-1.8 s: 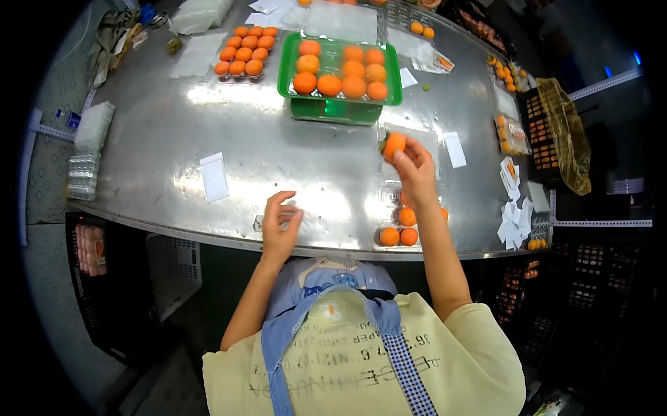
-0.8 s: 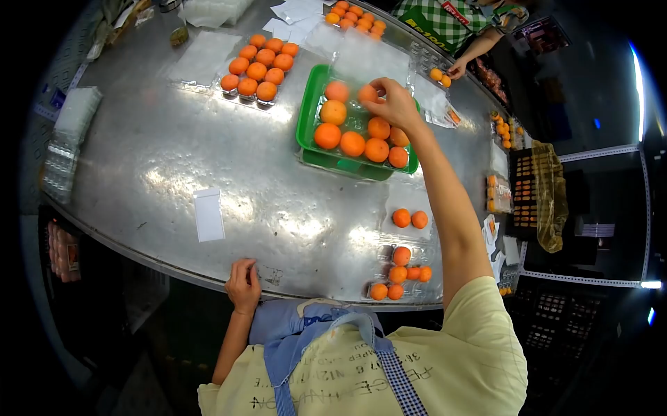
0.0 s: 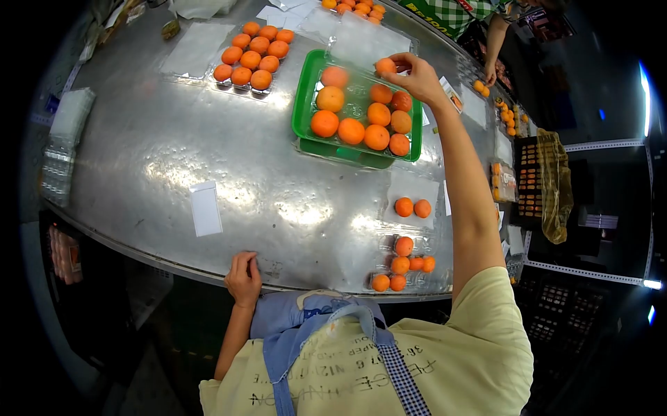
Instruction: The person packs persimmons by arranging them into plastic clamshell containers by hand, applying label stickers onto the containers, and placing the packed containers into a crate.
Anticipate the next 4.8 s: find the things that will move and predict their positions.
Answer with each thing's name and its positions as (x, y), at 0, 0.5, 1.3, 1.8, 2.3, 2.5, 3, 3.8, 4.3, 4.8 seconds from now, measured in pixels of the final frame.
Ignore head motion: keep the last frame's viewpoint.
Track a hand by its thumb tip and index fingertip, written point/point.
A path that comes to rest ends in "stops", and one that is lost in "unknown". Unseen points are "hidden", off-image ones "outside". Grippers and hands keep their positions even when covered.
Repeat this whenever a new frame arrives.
small orange persimmon: (386, 68) (316, 221) (303, 231) (297, 230) (294, 227) (292, 226) (285, 224) (340, 184) (407, 101) (402, 99)
red-orange persimmon: (401, 101) (401, 101) (401, 98) (401, 98) (381, 77) (361, 81) stops
left hand: (251, 258)/(252, 254) (293, 209)/(313, 201) (297, 221)/(306, 219) (290, 221)/(300, 217) (288, 218)/(297, 214) (286, 217)/(295, 213) (278, 215)/(288, 211) (308, 173)/(330, 166) (269, 220)/(271, 213) (252, 232)/(252, 226)
right hand: (384, 75)/(391, 61) (328, 231)/(318, 207) (397, 103)/(407, 94) (398, 106)/(408, 90) (382, 86)/(386, 67) (363, 89)/(360, 69) (360, 96)/(359, 74) (348, 197)/(344, 167) (405, 108)/(412, 94) (402, 98)/(410, 83)

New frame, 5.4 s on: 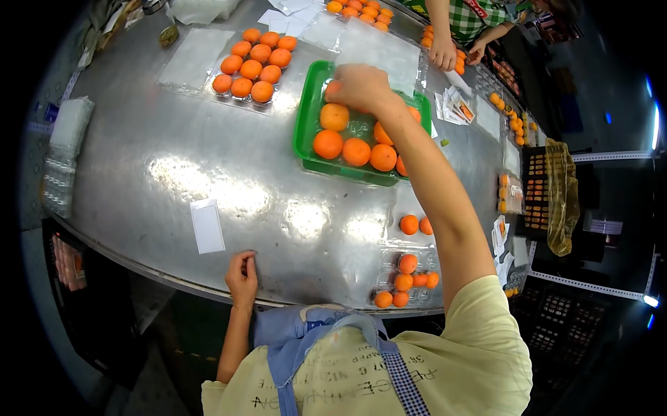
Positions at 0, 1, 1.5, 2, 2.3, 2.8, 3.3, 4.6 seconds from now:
pinkish-orange persimmon: (335, 92) (361, 121) stops
left hand: (250, 258)/(252, 254) (250, 257)/(251, 253) (281, 275)/(275, 259) (302, 310)/(304, 302) (303, 315)/(304, 311) (330, 321)/(331, 318) (338, 311)/(338, 308) (336, 306)/(336, 302)
right hand: (333, 94)/(342, 82) (358, 127)/(367, 106) (314, 278)/(305, 236) (320, 324)/(307, 293) (336, 328)/(315, 303) (363, 329)/(345, 308) (422, 302)/(423, 294) (403, 308)/(414, 298)

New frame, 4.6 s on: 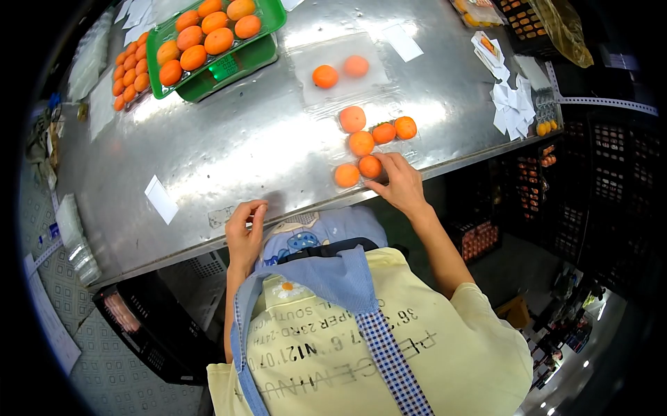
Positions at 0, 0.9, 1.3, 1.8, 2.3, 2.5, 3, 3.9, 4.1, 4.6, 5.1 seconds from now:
deep orange persimmon: (370, 166) (325, 175) (254, 172) (241, 190) (237, 195) (235, 191) (245, 179) (240, 167) (241, 170) (214, 179) (151, 65)
left hand: (262, 207)/(263, 203) (308, 206)/(294, 156) (217, 167)/(258, 152) (221, 177)/(238, 170) (197, 184)/(237, 169) (205, 172)/(236, 167) (214, 171)/(239, 157) (252, 174)/(229, 148) (252, 174)/(232, 149) (221, 188)/(196, 132) (184, 178)/(169, 161)
right hand: (372, 179)/(378, 159) (340, 182)/(311, 157) (296, 159)/(285, 164) (288, 174)/(281, 169) (287, 177)/(282, 169) (286, 179)/(281, 170) (285, 179)/(280, 170) (256, 186)/(231, 153) (252, 184)/(228, 155) (225, 186)/(195, 172) (154, 82)/(149, 59)

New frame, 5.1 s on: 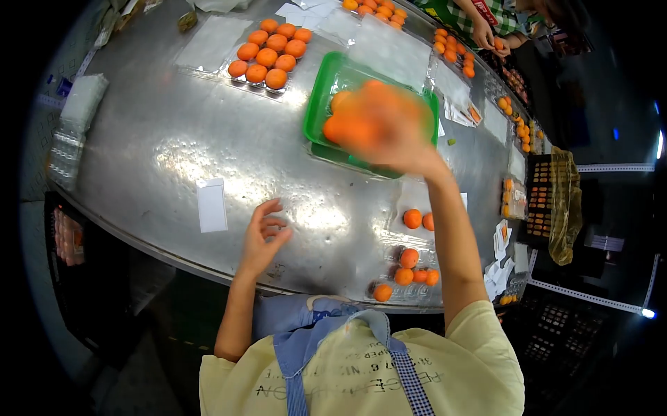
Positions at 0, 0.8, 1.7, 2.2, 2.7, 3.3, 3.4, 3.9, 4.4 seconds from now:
pinkish-orange persimmon: (371, 113) (371, 113) (371, 113) (371, 113) (369, 113) (370, 113) (369, 115) (433, 159) (437, 256)
deep orange persimmon: (360, 127) (349, 81) stops
left hand: (290, 233)/(277, 200) (251, 247)/(251, 240) stops
right hand: (356, 151)/(360, 116) (352, 87)/(351, 71) (374, 109)/(383, 93) (371, 112)/(383, 92) (363, 118)/(376, 96) (368, 122)/(375, 96) (365, 123)/(374, 97) (435, 167)/(437, 145) (436, 260)/(442, 249)

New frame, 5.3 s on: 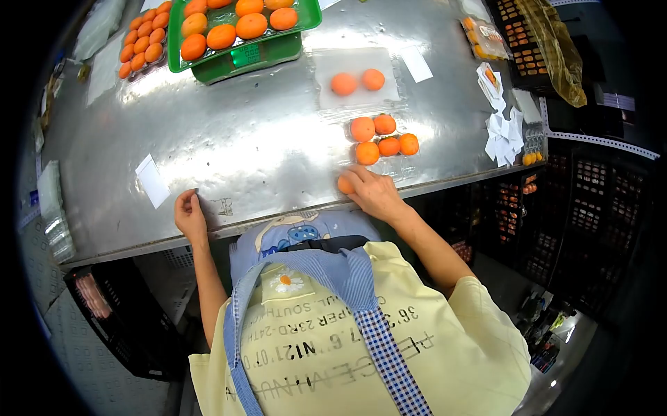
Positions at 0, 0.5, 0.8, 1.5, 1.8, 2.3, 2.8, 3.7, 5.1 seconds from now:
light orange persimmon: (346, 184) (348, 183) (314, 190) (266, 188) (264, 188) (266, 180) (264, 150) (216, 15) (220, 16)
left hand: (193, 195)/(192, 191) (197, 192)/(194, 185) (297, 191)/(306, 171) (240, 180)/(269, 164) (240, 167)/(267, 170) (280, 190)/(260, 156) (241, 189)/(208, 149) (195, 207)/(193, 203) (196, 210)/(197, 206)
right hand: (351, 194)/(347, 174) (353, 197)/(351, 170) (321, 210)/(313, 170) (321, 183)/(320, 155) (317, 183)/(312, 166) (291, 159)/(276, 166) (262, 165)/(256, 136) (214, 23)/outside outside

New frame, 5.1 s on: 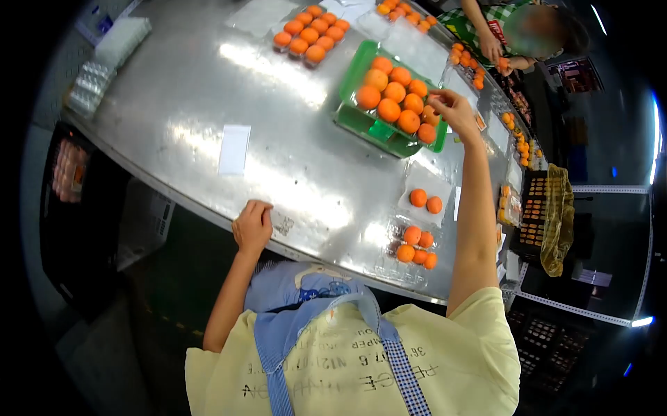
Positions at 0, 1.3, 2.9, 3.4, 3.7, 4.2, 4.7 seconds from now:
large orange persimmon: (409, 122) (409, 122) (410, 123) (417, 123) (439, 135) (435, 244) (397, 250)
right hand: (430, 101)/(431, 94) (465, 112)/(455, 117) (408, 127)/(426, 117) (419, 125)/(429, 119) (460, 137)/(437, 120) (435, 247)/(442, 238) (396, 256)/(412, 248)

